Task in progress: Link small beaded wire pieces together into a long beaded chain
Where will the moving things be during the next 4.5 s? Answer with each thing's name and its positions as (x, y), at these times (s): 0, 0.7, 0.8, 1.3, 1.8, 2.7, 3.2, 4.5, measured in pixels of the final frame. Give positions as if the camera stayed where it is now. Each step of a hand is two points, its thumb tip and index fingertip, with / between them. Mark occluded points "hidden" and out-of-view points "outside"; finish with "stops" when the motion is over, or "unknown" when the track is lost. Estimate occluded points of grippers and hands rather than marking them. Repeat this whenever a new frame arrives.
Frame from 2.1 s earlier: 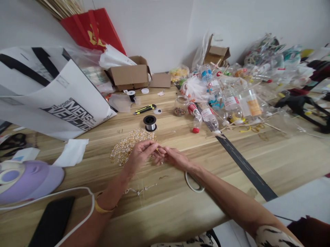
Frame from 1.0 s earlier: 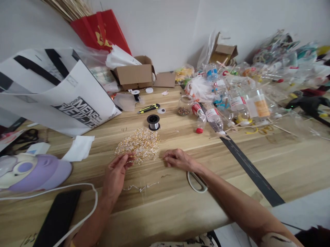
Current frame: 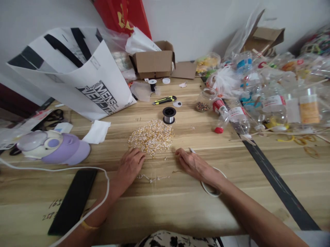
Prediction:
thin beaded wire chain: (159, 158) (155, 157) (152, 158) (147, 163) (147, 163) (141, 162) stops
left hand: (145, 157)/(147, 160) (134, 153)/(134, 154) (129, 154)/(126, 153) (120, 161)/(124, 159) (119, 162)/(122, 159) (167, 164)/(167, 167) (169, 164)/(168, 166) (171, 163)/(172, 166)
right hand: (181, 159)/(176, 156) (183, 159)/(183, 164) (180, 160)/(181, 165) (176, 167)/(170, 169) (173, 165)/(172, 167) (177, 164)/(175, 164) stops

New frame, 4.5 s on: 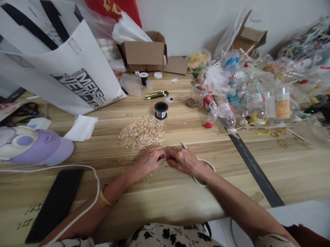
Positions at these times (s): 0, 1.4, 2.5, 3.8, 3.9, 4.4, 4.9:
left hand: (163, 158)/(164, 161) (161, 158)/(163, 161) (163, 159)/(165, 159) (163, 157)/(164, 158) (163, 154)/(164, 156) (160, 143)/(160, 143) (158, 141)/(158, 146)
right hand: (169, 160)/(167, 159) (169, 157)/(168, 158) (157, 132)/(157, 133) (157, 131)/(157, 132) (160, 131)/(159, 132) (165, 140)/(165, 142) (162, 141)/(161, 142)

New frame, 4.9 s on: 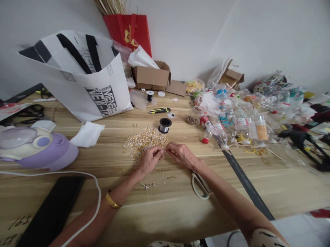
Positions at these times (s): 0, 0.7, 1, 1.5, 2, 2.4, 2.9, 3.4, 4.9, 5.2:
left hand: (166, 151)/(164, 156) (165, 153)/(164, 156) (164, 151)/(164, 158) (160, 146)/(162, 151) (162, 149)/(163, 153) (164, 151)/(164, 155) (167, 155)/(166, 160) (170, 160)/(169, 164) (173, 166)/(172, 169) (169, 158)/(169, 160)
right hand: (168, 152)/(166, 153) (166, 152)/(166, 154) (167, 152)/(166, 153) (166, 151)/(165, 153) (166, 151)/(165, 153) (171, 132)/(162, 124) (168, 127)/(160, 120) (165, 126)/(161, 115) (164, 119)/(165, 112) (173, 148)/(163, 145)

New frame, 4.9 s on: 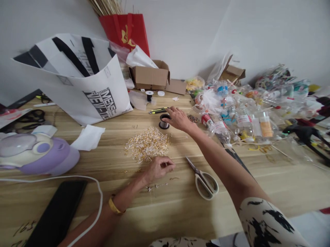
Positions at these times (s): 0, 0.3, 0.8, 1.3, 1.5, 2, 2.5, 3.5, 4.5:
left hand: (175, 167)/(174, 171) (170, 159)/(171, 161) (170, 157)/(171, 159) (170, 157)/(170, 161) (170, 159)/(170, 163) (171, 160)/(171, 163) (172, 167)/(172, 169) (171, 169)/(171, 172) (172, 165)/(172, 168)
right hand: (164, 120)/(165, 112) (175, 149)/(164, 146) (174, 158)/(173, 160) (177, 158)/(176, 160) (174, 159)/(171, 154) (175, 161)/(173, 162) (179, 162)/(177, 165) (178, 163)/(177, 166) (176, 166)/(174, 167)

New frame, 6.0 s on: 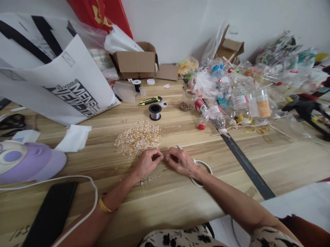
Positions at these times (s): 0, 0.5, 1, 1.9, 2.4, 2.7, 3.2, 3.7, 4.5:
left hand: (162, 157)/(163, 159) (162, 157)/(163, 160) (162, 157)/(164, 160) (163, 156)/(163, 159) (163, 155)/(163, 158) (164, 154)/(163, 158) (164, 154)/(164, 157) (162, 161)/(161, 165) (132, 132)/(130, 133)
right hand: (169, 159)/(168, 161) (169, 160)/(167, 162) (167, 160)/(167, 162) (166, 159)/(167, 161) (167, 156)/(166, 154) (167, 155)/(164, 149) (167, 156)/(166, 158) stops

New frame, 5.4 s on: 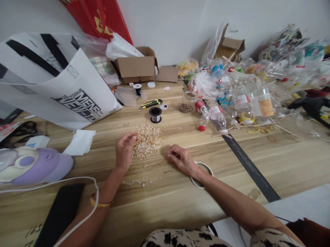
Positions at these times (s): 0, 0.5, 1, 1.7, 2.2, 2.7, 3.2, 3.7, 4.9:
left hand: (136, 136)/(137, 134) (157, 150)/(160, 150) (159, 151)/(159, 152) (162, 154)/(162, 159) (161, 153)/(160, 159) (162, 153)/(161, 157) (162, 152)/(162, 157) (162, 158)/(161, 158) (147, 142)/(149, 140)
right hand: (169, 155)/(169, 157) (169, 156)/(169, 157) (167, 157)/(167, 158) (164, 158)/(162, 155) (162, 156)/(164, 158) (164, 154)/(165, 157) (165, 155)/(165, 158) (167, 152)/(167, 154) (167, 154)/(167, 156)

